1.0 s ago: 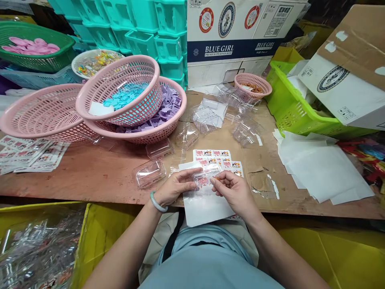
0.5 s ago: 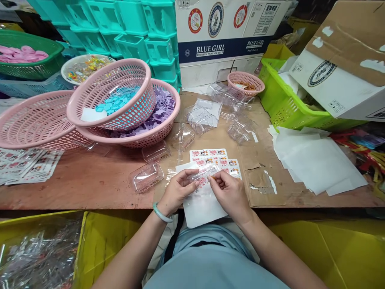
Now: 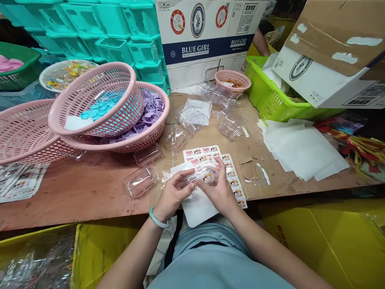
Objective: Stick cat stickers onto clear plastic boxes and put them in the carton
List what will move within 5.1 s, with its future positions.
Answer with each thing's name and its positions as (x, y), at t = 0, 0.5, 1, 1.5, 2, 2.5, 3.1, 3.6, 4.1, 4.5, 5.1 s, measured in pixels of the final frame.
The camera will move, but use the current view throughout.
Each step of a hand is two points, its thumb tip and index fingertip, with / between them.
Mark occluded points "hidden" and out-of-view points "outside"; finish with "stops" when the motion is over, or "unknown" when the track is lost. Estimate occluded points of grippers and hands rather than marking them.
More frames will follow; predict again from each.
clear plastic box: (202, 171) (182, 192) (156, 164) stops
white cat sticker sheet: (197, 199) (197, 199) (197, 199) (199, 191) (201, 187) (200, 187) (200, 190) (202, 189) (203, 186) (203, 192) (214, 193)
cat sticker: hidden hidden hidden hidden hidden hidden hidden hidden (233, 148) (234, 144) (236, 138)
left hand: (195, 185)/(194, 173) (176, 207)/(178, 189) (153, 178)/(155, 162) (189, 176)/(184, 164) (192, 168)/(193, 161) (191, 168)/(192, 164) (191, 169)/(191, 165) (195, 170)/(194, 166) (188, 172)/(178, 162) (196, 167)/(203, 166) (198, 134)/(194, 122)
right hand: (203, 178)/(215, 160) (192, 196)/(184, 170) (197, 141)/(190, 128) (202, 177)/(196, 164) (196, 177)/(196, 161) (200, 172)/(196, 164) (203, 169)/(196, 166) (201, 171)/(196, 168) (242, 143)/(239, 143) (198, 179)/(192, 168) (243, 140)/(240, 142)

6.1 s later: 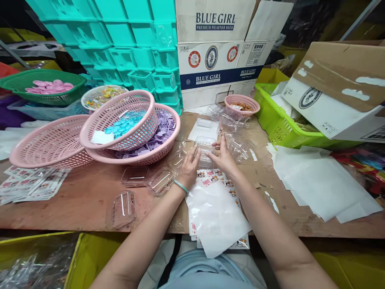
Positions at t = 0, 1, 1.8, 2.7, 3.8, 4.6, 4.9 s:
clear plastic box: (205, 155) (207, 203) (208, 206) (201, 196) stops
cat sticker: (236, 167) (228, 179) (222, 184) (211, 195) (209, 195) (207, 196) (203, 197)
left hand: (193, 162)/(203, 149) (195, 202)/(196, 194) (206, 216)/(203, 194) (199, 216)/(199, 185) (199, 216)/(199, 185) (199, 217)/(199, 185) (198, 199)/(200, 185)
right hand: (206, 151)/(221, 130) (220, 185)/(221, 184) (214, 184)/(216, 187) (208, 196)/(210, 199) (203, 197)/(207, 201) (203, 198)/(206, 203) (204, 197)/(207, 205)

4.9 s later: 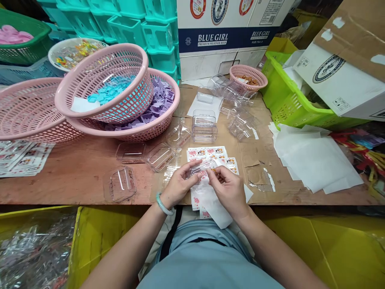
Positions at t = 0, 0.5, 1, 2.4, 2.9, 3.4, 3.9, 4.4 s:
clear plastic box: (203, 171) (203, 169) (202, 169) (154, 144) stops
clear plastic box: (204, 127) (204, 127) (204, 127) (206, 130) (211, 128) (211, 140) (214, 138) (214, 138)
white cat sticker sheet: (219, 200) (219, 200) (219, 200) (219, 200) (219, 200) (219, 200) (217, 188) (213, 190)
cat sticker: (205, 173) (206, 171) (204, 172) (156, 142) stops
left hand: (202, 174)/(202, 162) (204, 174)/(202, 162) (198, 181)/(197, 164) (206, 148)/(204, 141) (213, 127)/(214, 129) (203, 175)/(197, 165) (198, 170)/(194, 169) (200, 173)/(204, 173)
right hand: (209, 172)/(211, 180) (213, 169)/(214, 176) (213, 166)/(211, 160) (220, 131)/(218, 131) (212, 133)/(217, 117) (217, 141)/(214, 136) (218, 146)/(221, 138) (202, 177)/(200, 166)

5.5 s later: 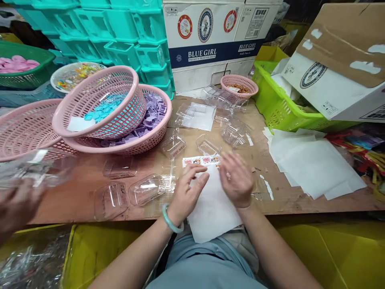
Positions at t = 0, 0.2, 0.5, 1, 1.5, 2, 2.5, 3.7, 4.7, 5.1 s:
clear plastic box: (147, 190) (147, 190) (147, 190) (147, 190) (147, 190) (147, 190) (147, 190) (147, 190) (135, 194) (142, 185)
clear plastic box: (208, 146) (208, 146) (208, 146) (212, 151) (197, 179) (196, 182) (195, 184) (198, 180) (163, 170) (153, 160)
cat sticker: hidden hidden (212, 159) (229, 154) (222, 169) (205, 183) (203, 185) (197, 183) hidden hidden
left hand: (204, 168)/(210, 170) (202, 166)/(206, 168) (205, 158)/(207, 158) (201, 150)/(201, 144) (186, 179)/(186, 165) (189, 190)/(187, 170) (189, 193)/(187, 171) (189, 187)/(186, 174) (162, 178)/(163, 161) (173, 165)/(174, 147)
right hand: (221, 167)/(219, 159) (202, 181)/(206, 161) (222, 158)/(218, 158) (222, 155)/(237, 138) (212, 178)/(215, 162) (199, 181)/(200, 184) (197, 183)/(199, 188) (206, 177)/(214, 174) (168, 166)/(166, 150) (184, 123)/(192, 102)

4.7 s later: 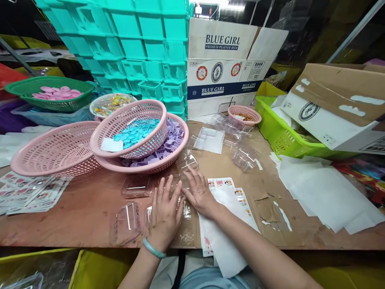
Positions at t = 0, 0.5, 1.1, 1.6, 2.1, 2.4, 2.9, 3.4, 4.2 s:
clear plastic box: (153, 215) (160, 205) (160, 205) (160, 205) (160, 205) (160, 205) (160, 205) (159, 209) hidden
clear plastic box: (126, 223) (126, 223) (65, 212) hidden hidden hidden hidden hidden hidden
clear plastic box: (244, 158) (244, 158) (244, 158) (244, 158) (240, 150) (161, 183) (74, 200) (87, 192) (87, 192)
clear plastic box: (179, 191) (170, 180) stops
bunch of clear plastic boxes with stickers: hidden hidden hidden hidden hidden hidden hidden (112, 240) (105, 197)
left hand: (180, 199)/(183, 182) (194, 187)/(196, 169) (68, 221)/(44, 227) unknown
right hand: (185, 187)/(184, 171) (198, 146)/(206, 128) (105, 278)/(82, 234) (215, 197)/(226, 175) (242, 158)/(248, 143) (169, 203)/(169, 164) (92, 222)/(84, 201) (166, 217)/(157, 195) (193, 166)/(193, 149)

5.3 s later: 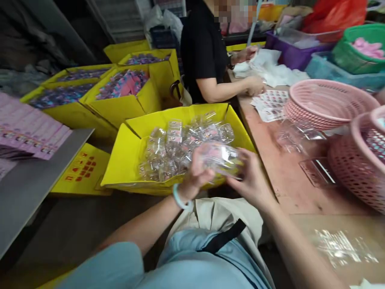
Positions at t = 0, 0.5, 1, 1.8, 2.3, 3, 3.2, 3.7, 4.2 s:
clear plastic box: outside outside outside outside outside outside outside (290, 143) hidden
clear plastic box: hidden hidden hidden hidden hidden hidden outside (317, 156) hidden
bunch of clear plastic boxes with stickers: (220, 159) (161, 157) hidden hidden hidden hidden hidden hidden hidden
left hand: (213, 171)/(215, 147) (151, 154)/(152, 154) (288, 182)/(286, 155) (196, 160)/(187, 142) unknown

